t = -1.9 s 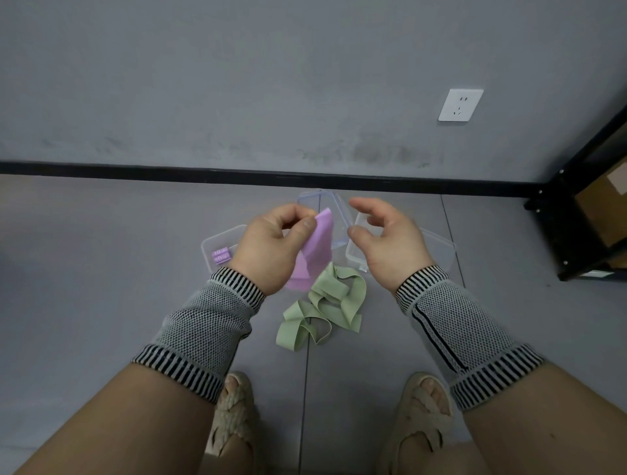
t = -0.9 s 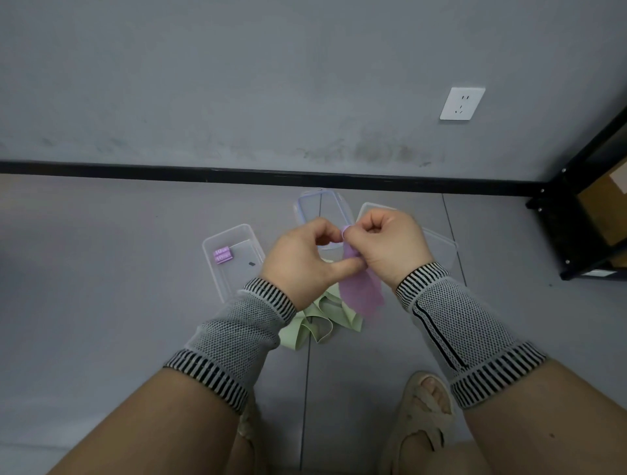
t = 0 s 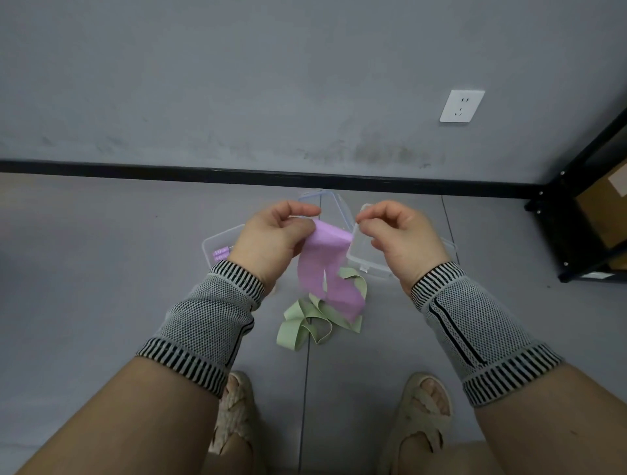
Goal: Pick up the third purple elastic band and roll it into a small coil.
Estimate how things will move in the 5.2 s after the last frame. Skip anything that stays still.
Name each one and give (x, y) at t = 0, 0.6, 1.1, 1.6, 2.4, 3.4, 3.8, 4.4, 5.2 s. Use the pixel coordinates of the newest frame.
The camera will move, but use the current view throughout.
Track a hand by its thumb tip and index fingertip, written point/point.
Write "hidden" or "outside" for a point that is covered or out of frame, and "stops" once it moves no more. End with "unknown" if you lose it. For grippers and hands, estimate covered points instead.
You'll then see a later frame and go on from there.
purple elastic band: (327, 262) (324, 258) (332, 266) (349, 253) (344, 261) (349, 240) (340, 251) (334, 256) (328, 242)
left hand: (310, 226)/(319, 215) (314, 224)/(316, 214) (329, 230)/(329, 222) (337, 237)/(342, 239) (340, 231)/(353, 208) (334, 235)/(345, 199) (328, 223)/(339, 205) (325, 227)/(340, 213) (311, 219)/(325, 211)
right hand: (358, 222)/(357, 218) (335, 231)/(331, 229) (348, 224)/(342, 219) (361, 210)/(359, 206) (357, 212)/(353, 210) (360, 209)/(359, 197) (351, 211)/(355, 198) (349, 213)/(361, 204) (350, 221)/(353, 220)

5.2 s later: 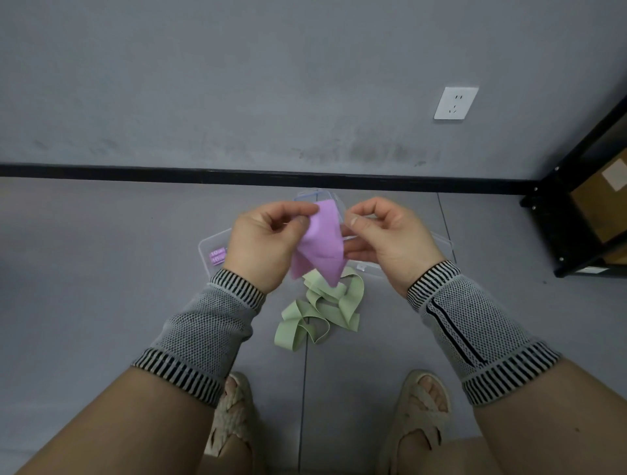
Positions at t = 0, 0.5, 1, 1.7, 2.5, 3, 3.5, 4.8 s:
purple elastic band: (321, 242) (315, 230) (307, 216) (310, 210) (311, 222) (307, 222) (323, 236) (333, 265)
left hand: (304, 219)/(317, 211) (288, 214)/(290, 187) (286, 210)/(275, 185) (306, 217)/(304, 183) (292, 212)/(283, 177) (295, 211)/(275, 174) (292, 221)/(306, 197) (323, 229)/(324, 230)
right hand: (343, 221)/(346, 220) (334, 241)/(336, 228) (326, 248)/(337, 227) (351, 207)/(347, 193) (332, 235)/(328, 210) (335, 234)/(328, 216) (350, 214)/(351, 202) (337, 219)/(334, 220)

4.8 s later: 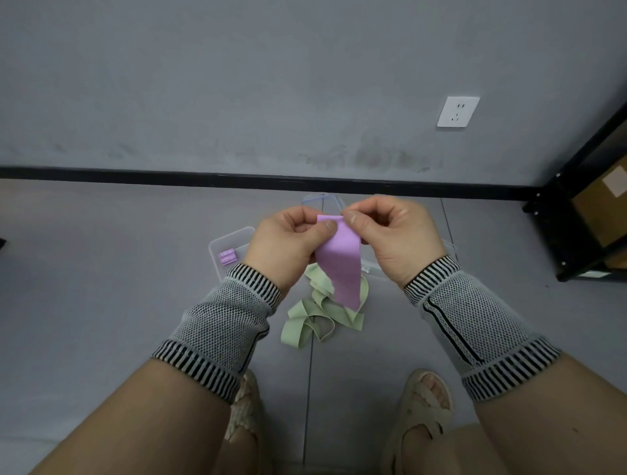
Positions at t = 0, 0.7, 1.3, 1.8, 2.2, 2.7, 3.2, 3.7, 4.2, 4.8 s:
purple elastic band: (341, 257) (333, 280) (328, 278) (330, 275) (327, 268) (337, 260) (332, 266) (330, 270) (333, 265) (334, 264)
left hand: (332, 224)/(332, 224) (334, 237)/(337, 241) (325, 240)/(334, 243) (331, 232)/(339, 242) (327, 221)/(332, 232) (336, 221)/(340, 234) (327, 230)/(337, 235) (330, 231)/(335, 235) (332, 231)/(333, 230) (329, 232)/(330, 222)
right hand: (345, 215)/(342, 215) (347, 231)/(340, 231) (334, 235)/(326, 237) (341, 231)/(334, 232) (334, 215)/(334, 221) (342, 215)/(341, 219) (335, 226)/(337, 229) (335, 229)/(337, 227) (333, 233)/(335, 227) (334, 224)/(336, 220)

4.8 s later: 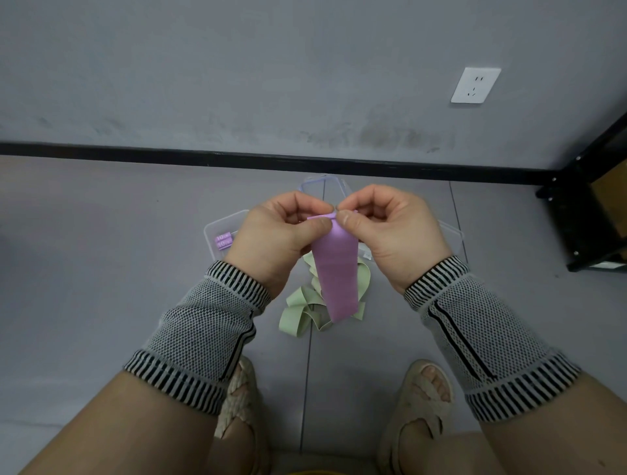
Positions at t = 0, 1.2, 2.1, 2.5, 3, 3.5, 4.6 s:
purple elastic band: (336, 262) (347, 242) (351, 243) (346, 241) (346, 250) (339, 244) (333, 248)
left hand: (330, 225)/(332, 214) (342, 226)/(328, 215) (346, 215)/(336, 212) (335, 215)/(332, 218) (339, 218)/(335, 219) (340, 217)/(330, 218) (333, 207)/(320, 208)
right hand: (336, 216)/(338, 212) (360, 193)/(364, 191) (358, 190)/(362, 190) (356, 194)/(363, 191) (356, 192)/(360, 190) (346, 207)/(353, 199) (346, 204)/(347, 200)

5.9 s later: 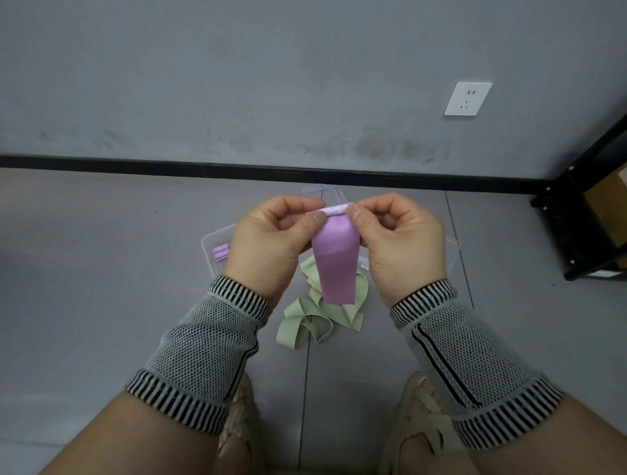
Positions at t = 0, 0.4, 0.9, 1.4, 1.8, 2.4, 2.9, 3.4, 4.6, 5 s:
left hand: (323, 216)/(325, 208) (320, 220)/(321, 211) (324, 224)/(324, 211) (321, 223)/(321, 208) (316, 214)/(324, 212) (315, 215)/(313, 208) (319, 214)/(323, 211) (320, 223)/(320, 214) (315, 226)/(320, 215) (331, 233)/(329, 208)
right hand: (351, 208)/(352, 209) (340, 210)/(347, 201) (342, 219)/(346, 212) (338, 220)/(340, 212) (341, 222)/(344, 211) (346, 208)/(351, 207) (350, 206)/(355, 210) (337, 216)/(339, 211) (337, 225)/(342, 222) (346, 217)/(355, 213)

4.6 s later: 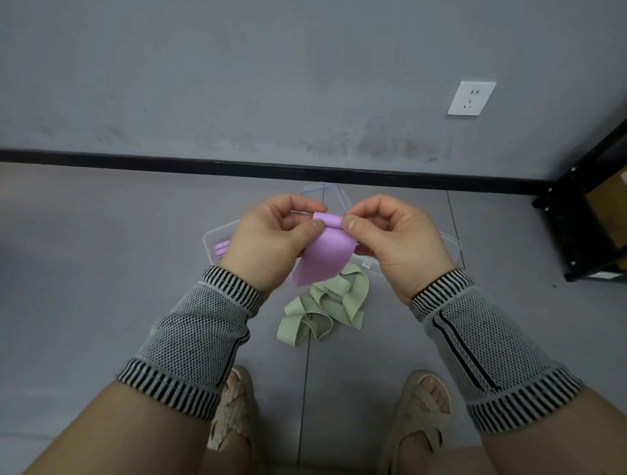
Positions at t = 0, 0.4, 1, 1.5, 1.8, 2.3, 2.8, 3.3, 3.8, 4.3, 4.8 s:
purple elastic band: (327, 247) (335, 260) (325, 257) (321, 258) (316, 260) (308, 278) (306, 251) stops
left hand: (318, 223)/(324, 212) (335, 230)/(332, 205) (328, 206)/(320, 192) (318, 233)/(319, 211) (324, 234)/(312, 213) (322, 249)/(315, 220) (310, 238)/(306, 215) (324, 226)/(310, 225) (320, 228)/(308, 221) stops
right hand: (341, 222)/(345, 220) (350, 215)/(359, 210) (334, 225)/(344, 221) (333, 242)/(337, 235) (330, 248)/(337, 239) (321, 293)/(307, 239) (321, 280)/(326, 228) (317, 274)/(314, 220) (320, 274)/(315, 218) stops

